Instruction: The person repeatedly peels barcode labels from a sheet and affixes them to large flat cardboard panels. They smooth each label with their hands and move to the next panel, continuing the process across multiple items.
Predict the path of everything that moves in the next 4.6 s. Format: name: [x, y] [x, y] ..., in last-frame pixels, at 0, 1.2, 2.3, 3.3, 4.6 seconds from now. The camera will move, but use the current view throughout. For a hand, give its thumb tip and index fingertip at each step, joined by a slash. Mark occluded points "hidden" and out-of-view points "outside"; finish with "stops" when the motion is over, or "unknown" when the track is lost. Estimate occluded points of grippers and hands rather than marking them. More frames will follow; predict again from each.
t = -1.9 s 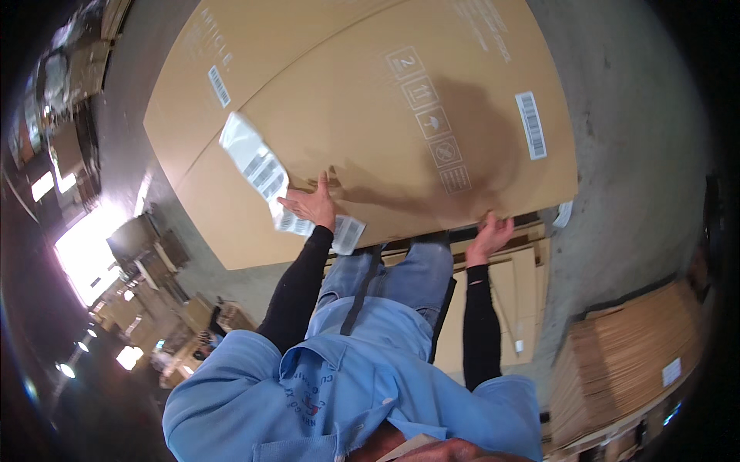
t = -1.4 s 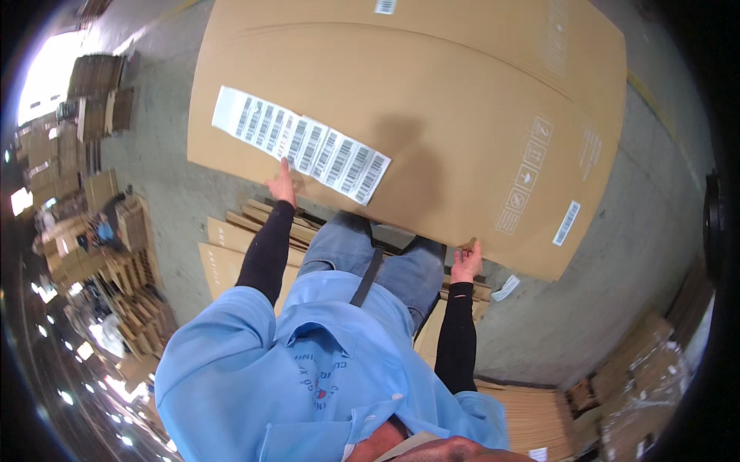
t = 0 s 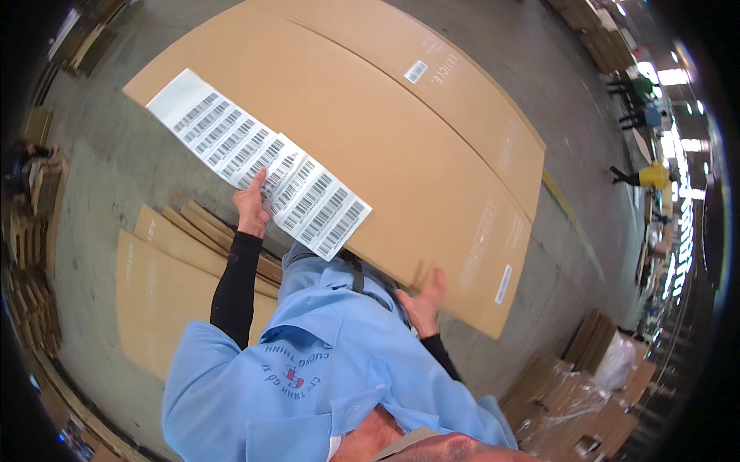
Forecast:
large flat cardboard panel: [370, 156] [459, 169] [366, 137] stops
long sheet of barcode labels: [264, 162] hidden [381, 111] [408, 115] [433, 125]

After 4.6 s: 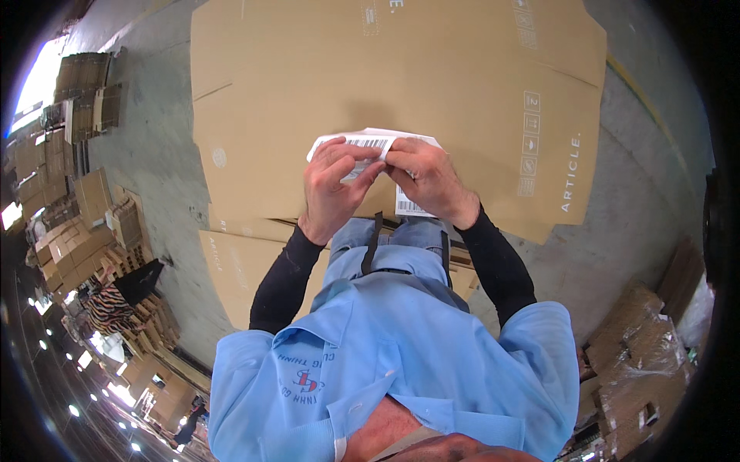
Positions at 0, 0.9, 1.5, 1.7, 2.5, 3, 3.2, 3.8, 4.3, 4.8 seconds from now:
long sheet of barcode labels: [379, 150] [406, 148] [428, 151] stops
single barcode label: [368, 146] [241, 90] [364, 139] [375, 153] [369, 148] [357, 60] [358, 45] [366, 41] stops
left hand: [378, 165]/[363, 170] [217, 106]/[218, 128] [371, 174]/[349, 182] [362, 177]/[341, 161] [344, 135]/[335, 130] [356, 32]/[359, 17] [358, 18]/[365, 4] [365, 14]/[368, 1] stops
right hand: [388, 168]/[382, 162] [450, 116]/[452, 117] [378, 159]/[374, 163] [386, 163]/[381, 169] [388, 168]/[383, 171] [358, 82]/[353, 88] [355, 65]/[351, 70] [364, 60]/[359, 65] stops

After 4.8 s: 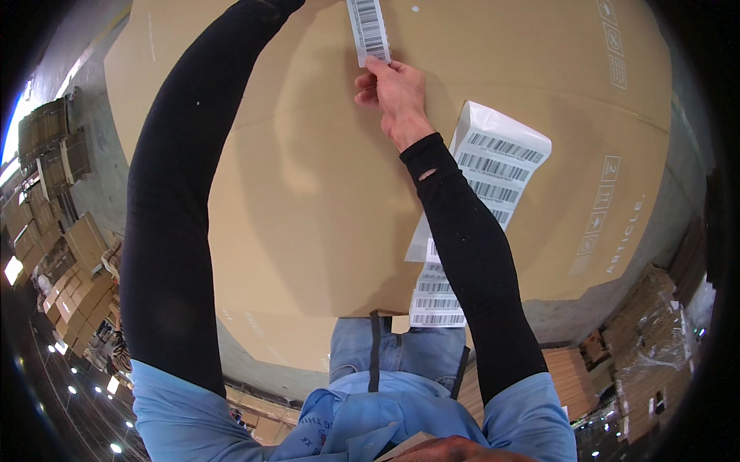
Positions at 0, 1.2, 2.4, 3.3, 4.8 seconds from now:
left hand: outside [352, 83]/[358, 61] outside outside [363, 51]/[355, 27]
right hand: [370, 59]/[363, 67] [378, 57]/[368, 62] [373, 59]/[363, 69] [372, 56]/[363, 62] [375, 74]/[365, 82]

